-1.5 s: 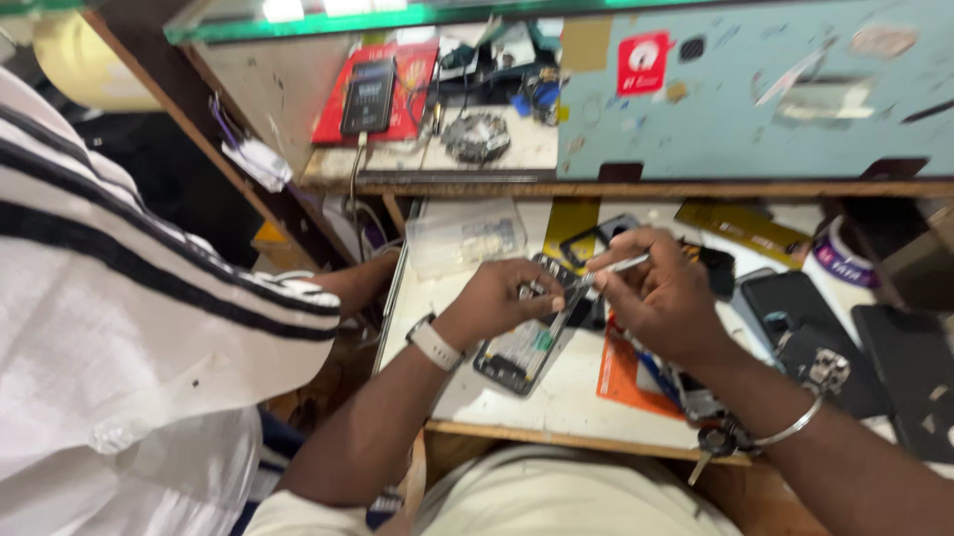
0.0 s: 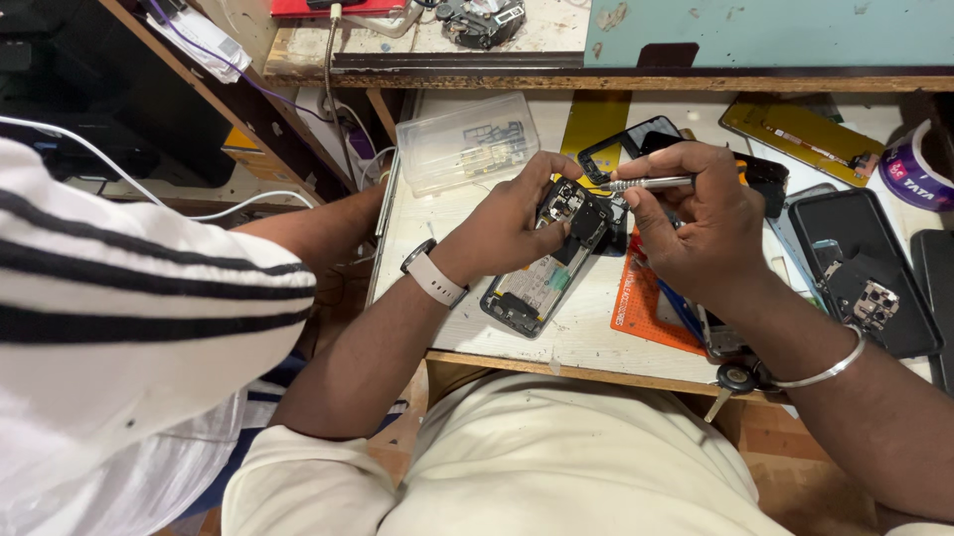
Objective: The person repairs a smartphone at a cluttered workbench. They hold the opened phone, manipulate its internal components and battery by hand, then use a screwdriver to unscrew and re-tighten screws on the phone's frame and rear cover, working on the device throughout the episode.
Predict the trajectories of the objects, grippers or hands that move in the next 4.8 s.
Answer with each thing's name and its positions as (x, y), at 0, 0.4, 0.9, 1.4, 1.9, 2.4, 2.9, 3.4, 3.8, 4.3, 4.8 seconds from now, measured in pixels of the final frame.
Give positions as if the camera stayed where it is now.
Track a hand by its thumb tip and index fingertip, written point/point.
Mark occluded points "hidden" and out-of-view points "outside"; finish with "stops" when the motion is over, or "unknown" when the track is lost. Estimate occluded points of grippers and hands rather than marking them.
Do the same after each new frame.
opened smartphone with exposed battery: (547, 258) (549, 261) (549, 266) (550, 265) (555, 263) (554, 187) (624, 181) (464, 198) (447, 247) (444, 260) (444, 265)
slim silver metal tool: (645, 183) (644, 183) (635, 186) (634, 177) (640, 185) (653, 198) (665, 211) (678, 224) (595, 206) (594, 230) (648, 189)
left hand: (565, 228)/(572, 173) (568, 231)/(575, 175) (570, 234)/(578, 182) (568, 234)/(575, 185) (565, 230)/(573, 179) (530, 152)/(528, 112) (532, 171)/(525, 189) (452, 215)/(464, 193) (425, 258)/(442, 238) (424, 273)/(437, 252) (425, 280)/(436, 256)
right hand: (631, 193)/(661, 159) (627, 194)/(653, 159) (601, 203)/(625, 166) (604, 197)/(626, 155) (621, 182)/(648, 163) (606, 209)/(606, 240) (662, 176)/(664, 197) (680, 163)/(681, 206) (587, 211)/(604, 182) (590, 230)/(600, 205) (632, 201)/(647, 179)

